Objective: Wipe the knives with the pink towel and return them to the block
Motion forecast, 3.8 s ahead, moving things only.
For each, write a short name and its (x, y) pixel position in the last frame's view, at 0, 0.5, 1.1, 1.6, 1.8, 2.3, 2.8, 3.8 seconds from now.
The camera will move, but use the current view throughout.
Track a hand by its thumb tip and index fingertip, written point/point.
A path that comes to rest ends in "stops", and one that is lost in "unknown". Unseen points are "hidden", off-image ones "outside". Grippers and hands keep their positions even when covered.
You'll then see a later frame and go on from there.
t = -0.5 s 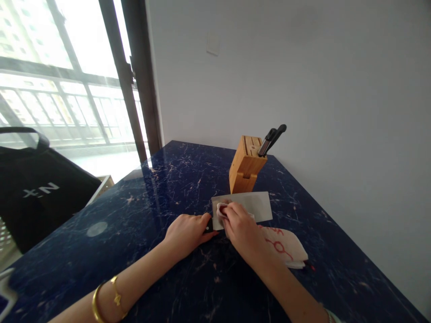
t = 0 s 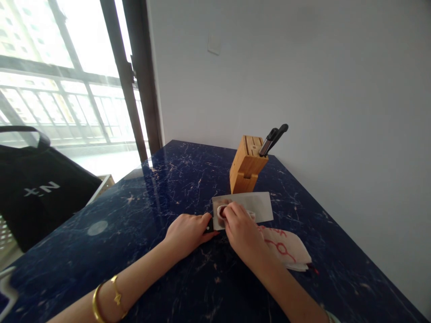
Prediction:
steel cleaver with black handle: (243, 204) (242, 203) (241, 203) (241, 201) (234, 209) (233, 210) (232, 210) (243, 206)
right hand: (229, 218)/(222, 218) (225, 217)/(217, 213) (234, 209)/(228, 203) (226, 221)/(218, 209) (245, 205)/(241, 197) (241, 204)/(237, 195) (240, 203)/(235, 195) (221, 219)/(210, 213)

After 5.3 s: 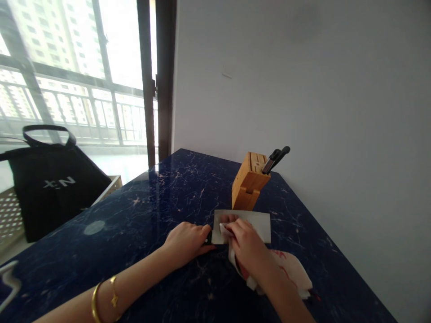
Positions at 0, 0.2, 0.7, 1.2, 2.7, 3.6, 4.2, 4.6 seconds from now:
pink towel with red pattern: (281, 266) (280, 266) (277, 269) (275, 268) (274, 270) stops
right hand: (232, 231)/(224, 230) (234, 227)/(228, 216) (228, 231)/(220, 221) (221, 231)/(212, 222) (218, 228)/(215, 225) (217, 231)/(214, 234) (216, 228)/(216, 240) (215, 230)/(218, 242)

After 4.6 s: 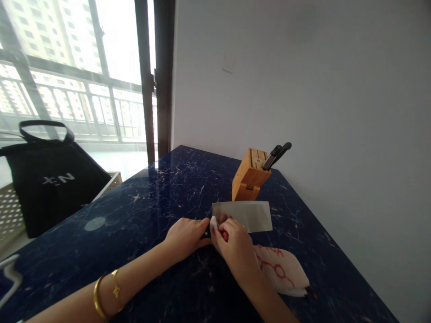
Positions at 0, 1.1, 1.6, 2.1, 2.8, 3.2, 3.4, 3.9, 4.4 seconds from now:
right hand: (216, 226)/(219, 238) (218, 223)/(218, 235) (217, 222)/(218, 234) (224, 220)/(223, 229) (216, 226)/(218, 238) (216, 226)/(218, 239) (218, 224)/(217, 233) (217, 229)/(218, 237) (218, 233)/(217, 241)

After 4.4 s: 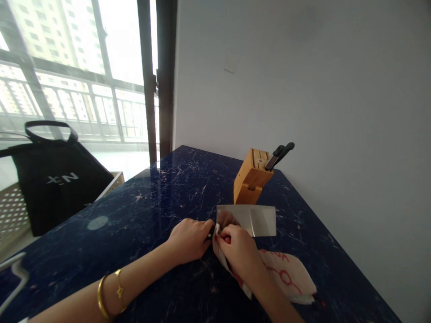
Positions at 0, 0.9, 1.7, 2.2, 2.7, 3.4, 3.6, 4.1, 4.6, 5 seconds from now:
right hand: (220, 233)/(219, 241) (222, 236)/(220, 243) (221, 225)/(220, 232) (221, 225)/(221, 234) (221, 226)/(220, 234) (220, 227)/(220, 235) (221, 229)/(220, 238) (229, 224)/(229, 230) (220, 227)/(220, 236) (220, 228)/(220, 235)

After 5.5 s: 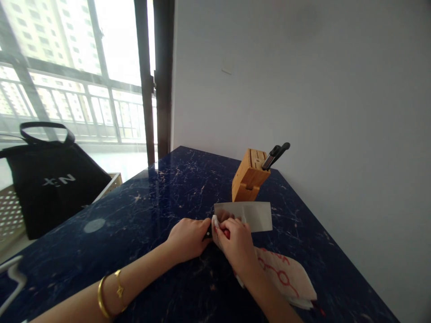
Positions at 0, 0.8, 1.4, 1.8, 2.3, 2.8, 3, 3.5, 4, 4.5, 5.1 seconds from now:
pink towel with red pattern: (279, 274) (282, 275) (284, 274) (286, 272) (286, 278) (281, 276) (281, 276) (285, 278) (292, 279) (274, 268) (279, 259)
right hand: (219, 225)/(219, 234) (221, 220)/(220, 219) (231, 221)/(226, 217) (247, 216)/(241, 213) (231, 225)/(227, 223) (219, 227)/(217, 234) (218, 227)/(216, 235) (232, 236)/(225, 234) (243, 229)/(236, 226) (266, 218)/(264, 217) (279, 207)/(279, 207)

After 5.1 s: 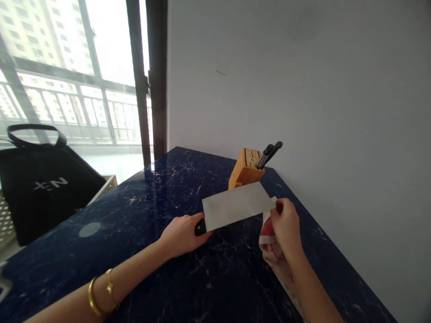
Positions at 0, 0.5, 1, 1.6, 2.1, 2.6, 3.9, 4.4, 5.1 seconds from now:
steel cleaver with black handle: (234, 206) (202, 176) (194, 183) (174, 193) (177, 194) (156, 195) (174, 206) (174, 205) (175, 212)
pink towel with red pattern: (273, 254) (282, 260) (276, 256) (276, 257) (277, 258) (274, 255) (265, 250) stops
left hand: (211, 231)/(206, 225) (203, 212)/(199, 222) (194, 203)/(205, 216) (204, 210)/(212, 216) (196, 201)/(201, 213) (182, 194)/(188, 207) (204, 212)/(205, 218) (204, 212)/(204, 219) (207, 218)/(212, 221)
right hand: (274, 204)/(273, 204) (234, 216)/(229, 215) (218, 226)/(217, 221) (207, 237)/(213, 227) (216, 230)/(224, 227) (234, 213)/(242, 211) (222, 219)/(217, 214) (223, 224)/(216, 219) (221, 221)/(214, 216)

